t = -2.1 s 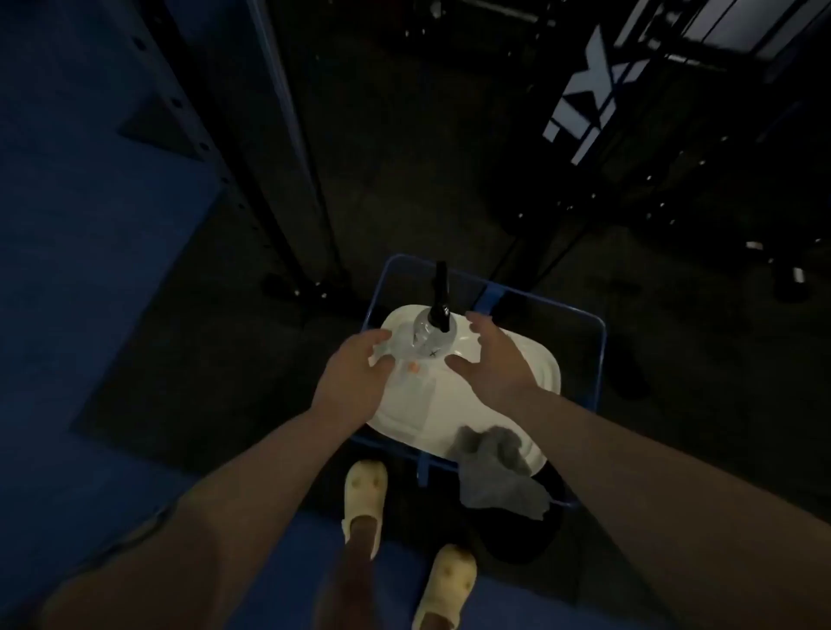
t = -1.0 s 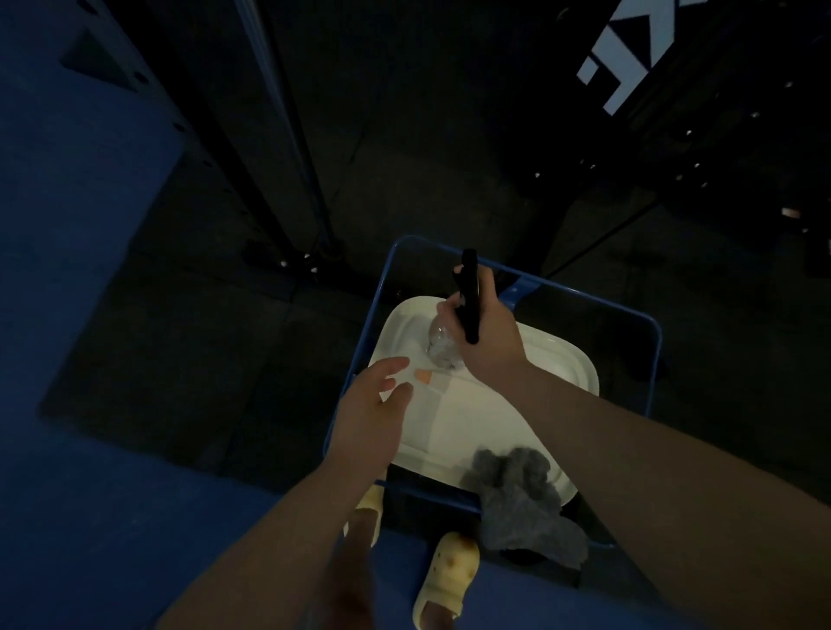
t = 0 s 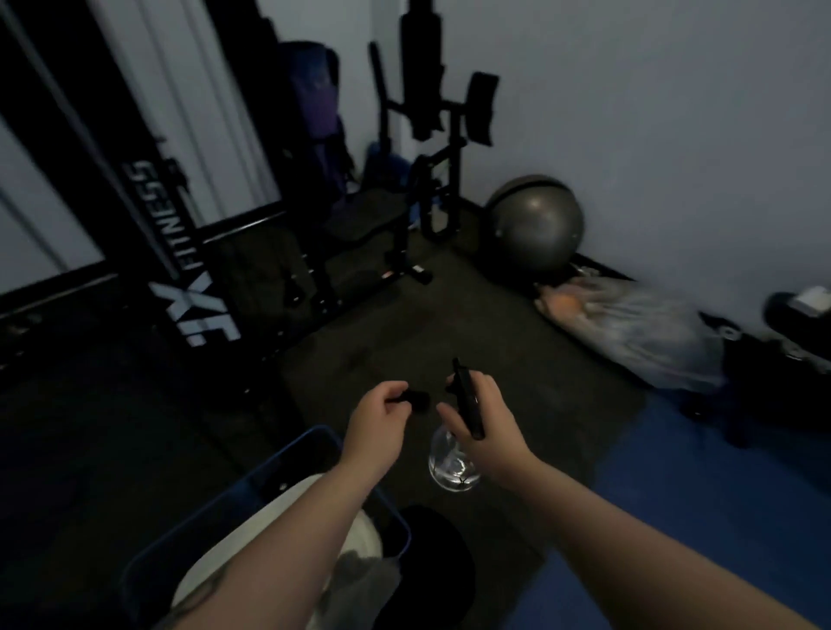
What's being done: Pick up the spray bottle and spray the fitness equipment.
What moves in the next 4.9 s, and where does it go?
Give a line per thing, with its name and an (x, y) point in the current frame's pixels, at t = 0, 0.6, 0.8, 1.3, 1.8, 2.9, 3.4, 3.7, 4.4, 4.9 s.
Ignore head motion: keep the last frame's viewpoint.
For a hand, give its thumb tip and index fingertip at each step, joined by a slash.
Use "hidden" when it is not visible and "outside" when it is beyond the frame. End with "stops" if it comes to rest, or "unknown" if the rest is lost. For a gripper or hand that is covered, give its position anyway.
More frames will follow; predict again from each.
clear spray bottle with black trigger: (458, 442) (766, 425) (764, 391) (700, 269) (655, 196) (536, 124) (489, 111) (467, 120) (440, 122) (438, 129)
left hand: (407, 400)/(410, 381) (663, 374)/(654, 354) (672, 344)/(663, 326) (643, 248)/(641, 238) (610, 185)/(606, 178) (499, 123)/(494, 119) (468, 113)/(462, 107) (447, 121)/(441, 117) (423, 125)/(415, 122) (425, 122)/(418, 119)
right hand: (439, 405)/(449, 382) (727, 377)/(735, 364) (732, 350)/(735, 339) (683, 245)/(686, 237) (636, 181)/(637, 171) (519, 109)/(516, 104) (475, 95)/(471, 95) (452, 106)/(449, 105) (426, 112)/(425, 110) (427, 118)/(424, 119)

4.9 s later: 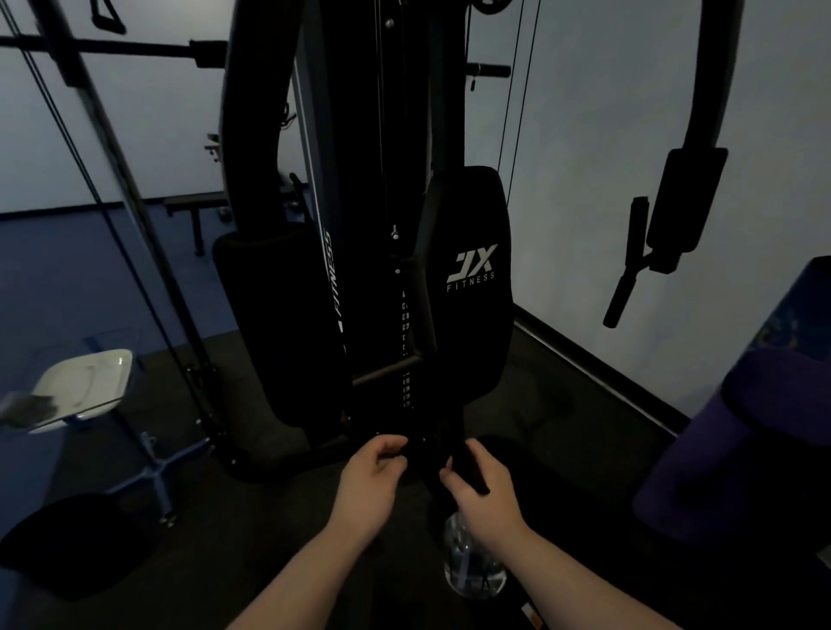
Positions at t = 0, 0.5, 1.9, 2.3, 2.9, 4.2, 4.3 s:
clear spray bottle with black trigger: (473, 538) (477, 520) (450, 419) (463, 451) (561, 568) (627, 620) (630, 600)
left hand: (400, 455)/(406, 435) (398, 443)/(402, 424) (393, 357)/(400, 334) (395, 359)/(401, 338) (467, 446)/(471, 427) (532, 473)/(537, 459) (531, 463)/(535, 449)
right hand: (441, 470)/(446, 467) (444, 456)/(449, 454) (421, 352)/(426, 352) (433, 387)/(438, 385) (538, 502)/(541, 497) (593, 548)/(597, 542) (594, 533)/(602, 531)

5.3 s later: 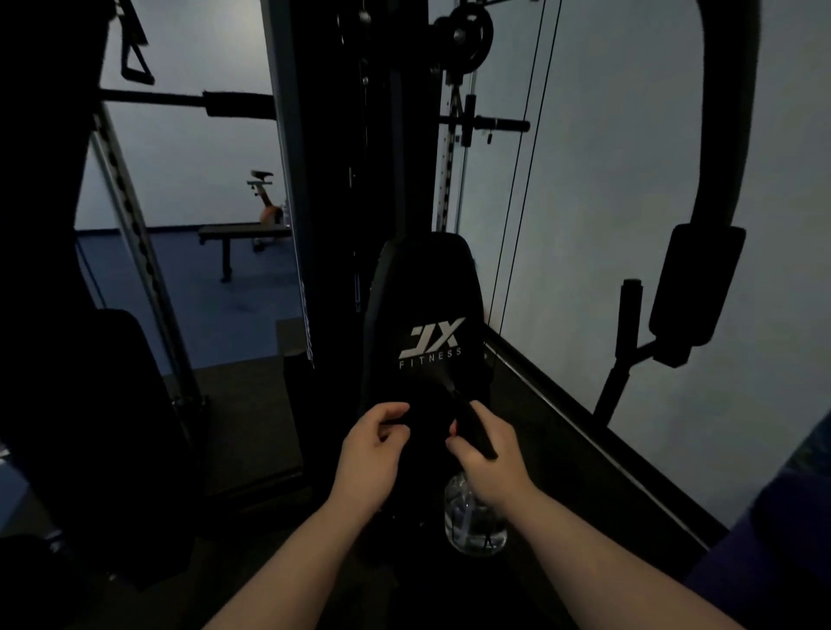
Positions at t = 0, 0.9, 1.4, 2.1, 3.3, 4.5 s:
clear spray bottle with black trigger: (475, 498) (474, 446) (477, 569) (507, 600) (616, 514) (628, 437)
left hand: (404, 424)/(410, 402) (399, 405)/(406, 386) (402, 462)/(408, 443) (429, 483)/(435, 464) (560, 420)/(567, 402) (572, 380)/(580, 363)
right hand: (447, 436)/(451, 434) (460, 392)/(463, 389) (457, 508)/(460, 507) (492, 533)/(496, 529) (606, 449)/(612, 445) (623, 385)/(628, 385)

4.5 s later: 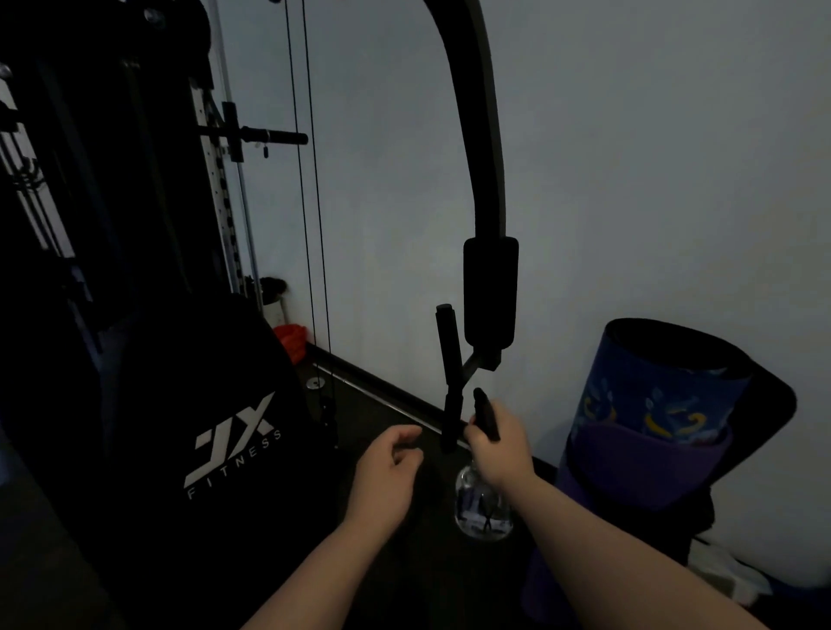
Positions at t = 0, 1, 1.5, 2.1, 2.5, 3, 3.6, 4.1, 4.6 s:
clear spray bottle with black trigger: (483, 485) outside outside outside hidden hidden hidden hidden hidden
left hand: (416, 446)/(418, 420) (407, 599)/(411, 575) outside outside unknown
right hand: (464, 426)/(468, 425) (466, 620)/(476, 599) outside outside unknown

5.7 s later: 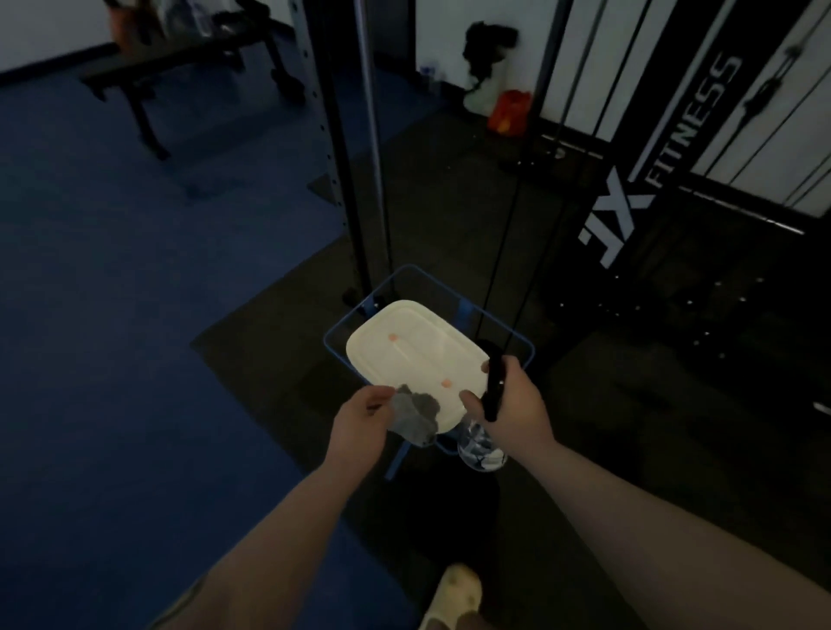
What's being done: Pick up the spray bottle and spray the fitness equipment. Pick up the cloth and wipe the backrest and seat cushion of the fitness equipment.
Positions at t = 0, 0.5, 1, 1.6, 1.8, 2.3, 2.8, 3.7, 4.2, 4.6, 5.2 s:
clear spray bottle with black trigger: (484, 430) (474, 383) (423, 343) (412, 318) stops
gray cloth: (414, 416) (414, 416) (414, 416) (414, 416) (414, 416) (414, 416) (410, 409) (613, 457) outside outside outside
left hand: (390, 406)/(395, 393) (397, 340)/(403, 329) (390, 313)/(398, 307) (386, 331)/(392, 327) (384, 338)/(391, 334) (386, 345)/(394, 339) (390, 387)/(398, 382) (540, 426)/(556, 429) outside outside outside
right hand: (461, 391)/(483, 367) (451, 347)/(473, 326) (410, 313)/(431, 297) (392, 303)/(422, 286) (396, 305)/(424, 286) (416, 358)/(441, 338) (406, 420)/(419, 412) (622, 466)/(634, 469) outside outside outside

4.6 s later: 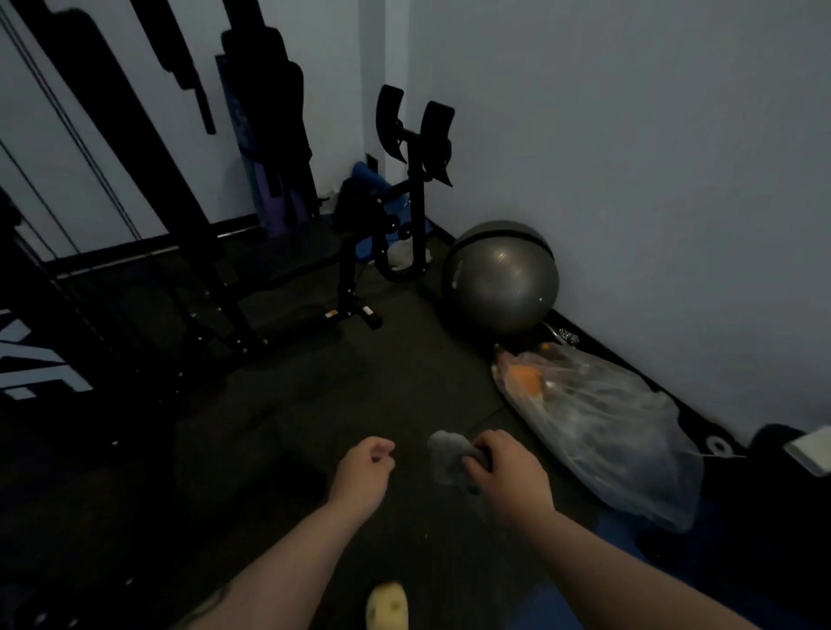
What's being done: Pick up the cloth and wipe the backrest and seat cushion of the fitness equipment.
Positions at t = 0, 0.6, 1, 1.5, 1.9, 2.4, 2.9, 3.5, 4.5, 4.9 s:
gray cloth: (454, 460) (463, 325) (467, 265) (429, 216) (388, 190) (339, 167) (292, 136) (253, 102) (238, 87) (224, 75)
left hand: (389, 454)/(394, 438) (404, 329)/(407, 321) (424, 276)/(423, 268) (409, 230)/(405, 225) (373, 202)/(370, 198) (336, 181)/(330, 178) (301, 137)/(290, 128) (276, 130)/(257, 120) (278, 143)/(262, 135) (278, 144)/(263, 135)
right hand: (461, 456)/(464, 449) (468, 320)/(471, 316) (472, 258)/(475, 256) (435, 207)/(436, 205) (392, 183)/(393, 180) (340, 158)/(342, 156) (291, 122)/(295, 125) (257, 95)/(243, 86) (245, 80)/(225, 67) (239, 83)/(224, 60)

